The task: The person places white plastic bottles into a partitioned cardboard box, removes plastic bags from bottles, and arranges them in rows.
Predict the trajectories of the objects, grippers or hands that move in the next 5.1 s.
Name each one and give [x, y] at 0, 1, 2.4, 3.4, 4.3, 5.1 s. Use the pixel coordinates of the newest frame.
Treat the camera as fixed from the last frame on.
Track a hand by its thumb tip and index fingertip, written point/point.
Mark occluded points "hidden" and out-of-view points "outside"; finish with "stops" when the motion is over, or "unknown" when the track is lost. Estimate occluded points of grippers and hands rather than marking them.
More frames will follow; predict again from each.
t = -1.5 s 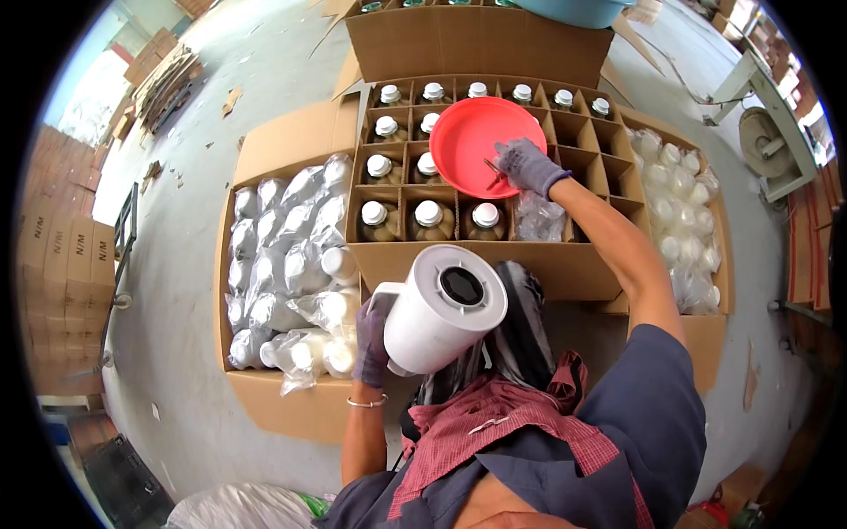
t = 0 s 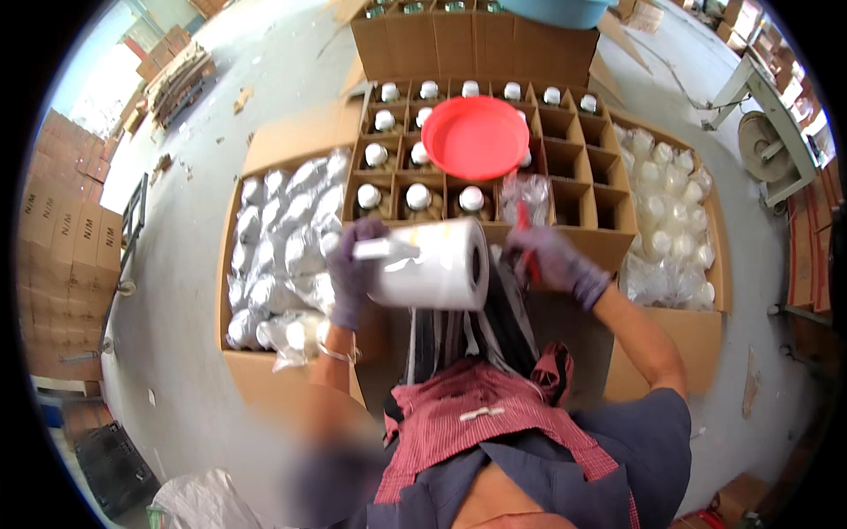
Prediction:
white thermos jug: [421, 264] [473, 337] [482, 337] [457, 334] [610, 173] [680, 215]
red pronged wrench: [527, 245] [495, 147] stops
clear plastic bag: hidden [281, 340] [468, 159] [463, 345] [629, 182] [686, 212]
cream thermos cup lid: [704, 292] [704, 292] [704, 292] [704, 292] [704, 292] [727, 277]
left hand: [373, 231]/[376, 229] [297, 292]/[287, 285] [436, 184]/[438, 176] [421, 353]/[414, 349] [577, 202]/[576, 213] [650, 216]/[647, 238]
right hand: [514, 235]/[509, 249] [467, 281]/[462, 267] [449, 202]/[470, 141] [522, 399]/[518, 394] [661, 307]/[667, 301] [736, 271]/[730, 275]

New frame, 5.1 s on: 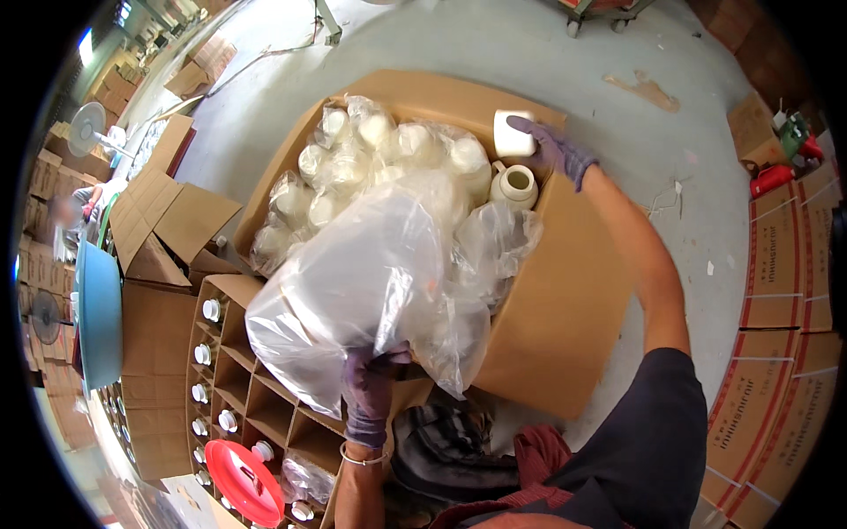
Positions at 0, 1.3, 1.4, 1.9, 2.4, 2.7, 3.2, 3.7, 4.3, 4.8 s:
white thermos jug: [364, 271] [519, 193] stops
clear plastic bag: [355, 284] [524, 186] stops
cream thermos jug body: [512, 193] [435, 283] [365, 383] outside outside outside outside outside outside outside
cream thermos cup lid: [513, 132] [518, 447] outside outside outside outside outside outside stops
left hand: [350, 348]/[388, 335] [328, 331]/[342, 287] [288, 415]/[296, 369] outside outside outside outside outside outside outside
right hand: [511, 120]/[513, 119] [515, 485]/[536, 406] outside/[450, 517] outside outside outside/[401, 512] outside outside outside outside

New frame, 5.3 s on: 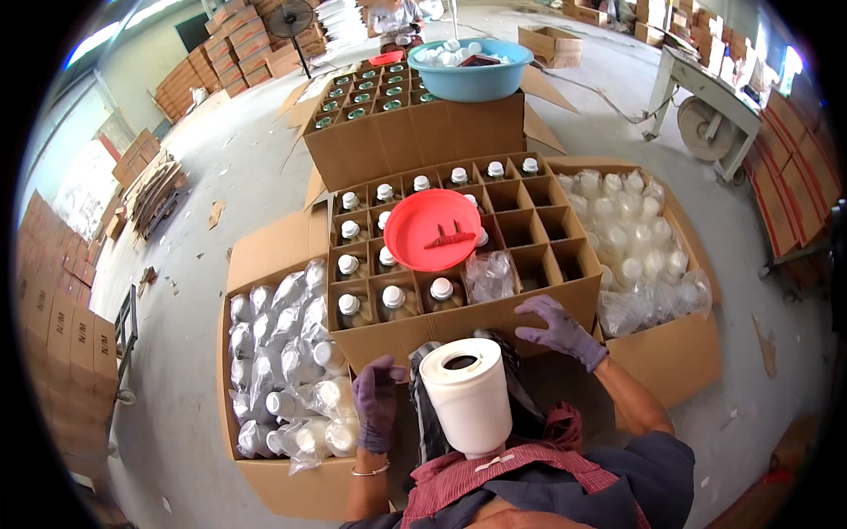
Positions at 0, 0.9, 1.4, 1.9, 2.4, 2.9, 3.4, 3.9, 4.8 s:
cream thermos jug body: [468, 401] [468, 401] [468, 401] [468, 401] [468, 401] [468, 401] [468, 401] [462, 390] [458, 382]
round cream thermos base with black plug: [459, 361] [431, 307] [425, 305] [415, 311] [450, 320] [435, 318] [449, 321] [439, 232] [439, 232]
silver glass thermos liner: [529, 168] [529, 168] [529, 168] [529, 168] [529, 168] [529, 168] [529, 168] [529, 168] [529, 148]
left hand: [367, 375]/[390, 358] [458, 346]/[444, 305] [392, 309]/[430, 297] [397, 322]/[423, 303] [469, 351]/[455, 308] [388, 302]/[438, 292] [458, 354]/[472, 328] [467, 373]/[471, 346] [447, 335]/[448, 315]
right hand: [507, 346]/[500, 320] [442, 307]/[434, 274] [444, 317]/[413, 316] [425, 320]/[430, 289] [453, 310]/[436, 305] [433, 334]/[426, 303] [449, 311]/[434, 311] [463, 189]/[469, 182] [566, 155]/[564, 152]

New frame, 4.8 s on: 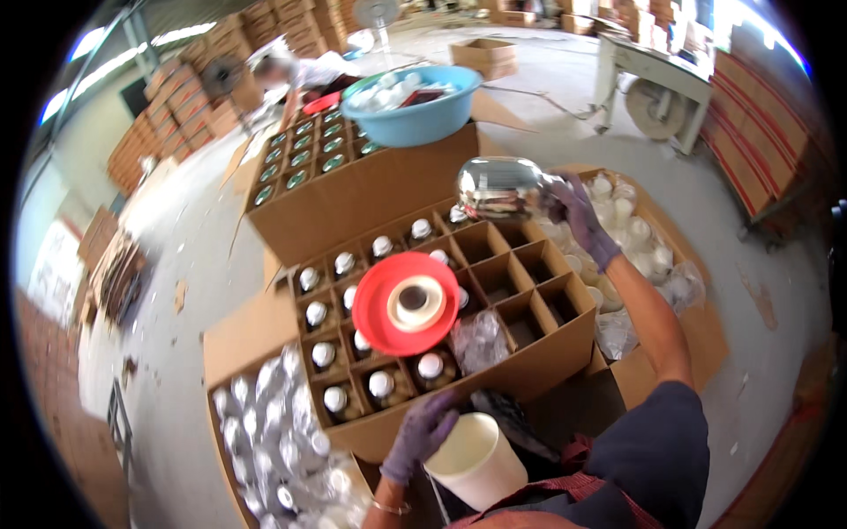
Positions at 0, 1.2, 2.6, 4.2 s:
cream thermos jug body: [476, 463] [449, 501] [415, 495] [494, 486]
cream thermos cup lid: hidden [517, 487] [384, 300] [384, 300]
silver glass thermos liner: [506, 189] hidden [417, 457] [487, 470]
left hand: [453, 415]/[450, 393] [423, 508]/[412, 492] [440, 485]/[415, 465] [499, 442]/[487, 427]
right hand: [548, 188]/[544, 183] [518, 496]/[508, 440] [419, 507]/[378, 446] [426, 311]/[411, 294]

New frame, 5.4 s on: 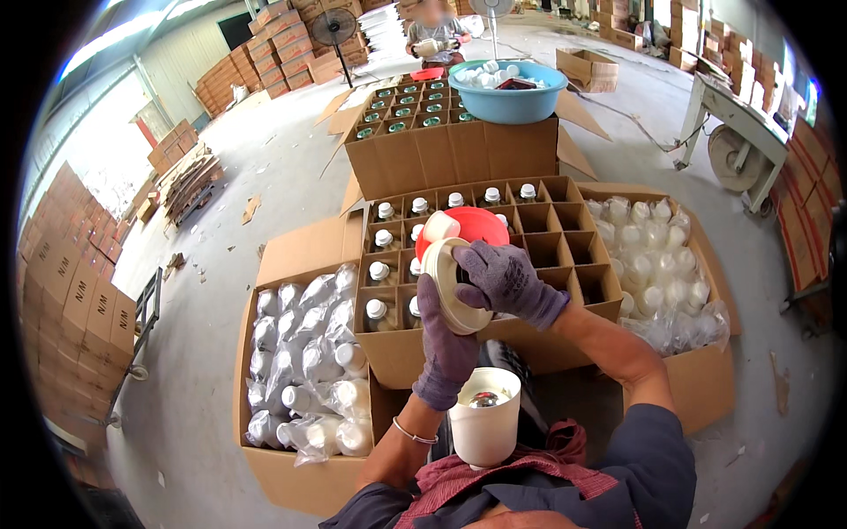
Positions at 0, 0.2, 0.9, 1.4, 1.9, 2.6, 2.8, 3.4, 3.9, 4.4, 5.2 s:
cream thermos jug body: [484, 419] [484, 419] [484, 419] [486, 428] [509, 434] [489, 379] [485, 366] [480, 375] [425, 377] [341, 312] [385, 358]
cream thermos cup lid: [441, 229] [441, 229] [441, 229] [441, 229] [441, 229] [441, 229] [441, 229] [441, 229] [441, 229] [426, 264] [392, 407]
round cream thermos base with black plug: [457, 284] [459, 291] [480, 345] [486, 403] [543, 415] [530, 349] [538, 362] [522, 343] [441, 343] [302, 278] [379, 316]
left hand: [419, 279]/[463, 261] [418, 274]/[462, 258] [478, 377]/[491, 331] [480, 437]/[498, 393] [481, 428]/[483, 415] [455, 372]/[462, 362] [468, 385]/[478, 368] [442, 357]/[453, 350] [374, 377]/[389, 373] [373, 351]/[367, 339] [380, 370]/[375, 356]
right hand: [452, 299]/[454, 256] [456, 311]/[447, 263] [510, 333]/[498, 329] [476, 373]/[466, 364] [548, 423]/[557, 410] [540, 329]/[520, 322] [530, 320]/[505, 327] [523, 328]/[502, 312] [451, 272]/[453, 258] [440, 287]/[418, 255] [467, 270]/[464, 254]

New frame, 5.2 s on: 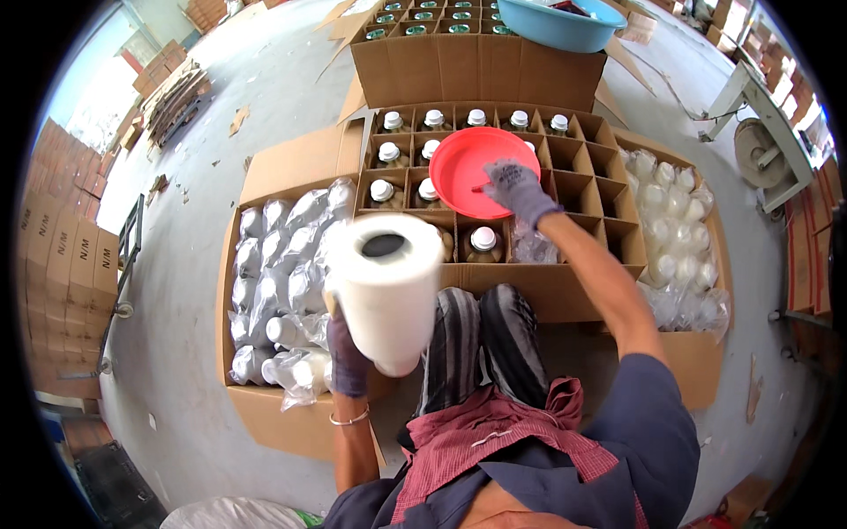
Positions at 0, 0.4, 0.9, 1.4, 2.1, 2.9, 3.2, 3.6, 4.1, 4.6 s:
red pronged wrench: [487, 186] [493, 196] [479, 294] [458, 323] [527, 308] [498, 185] stops
cream thermos jug body: [389, 298] [422, 330] [421, 329] [428, 336] [444, 322] [481, 391] stops
cream thermos cup lid: [397, 362] [397, 380] [385, 366] hidden hidden [478, 338] stops
round cream thermos base with black plug: [385, 247] [437, 300] [451, 311] [466, 328] [506, 318] hidden hidden hidden hidden hidden
clear plastic bag: hidden hidden hidden hidden [245, 367] [245, 367] [251, 366] [274, 325] [371, 208] [445, 268]
left hand: [382, 312]/[377, 294] [402, 330]/[397, 310] [418, 317]/[424, 302] [427, 322]/[434, 317] [390, 294]/[388, 281] [269, 349]/[256, 350] [267, 361]/[262, 364] [318, 293]/[335, 286] [388, 288]/[365, 254] [410, 291]/[426, 293]
right hand: [489, 197]/[487, 178] [481, 214]/[481, 213] [497, 315]/[485, 315] [485, 322]/[470, 328] [519, 290]/[519, 303] [552, 232]/[541, 216] [566, 249]/[556, 234] [383, 272]/[369, 243] [431, 132]/[412, 146] [509, 265]/[506, 255]

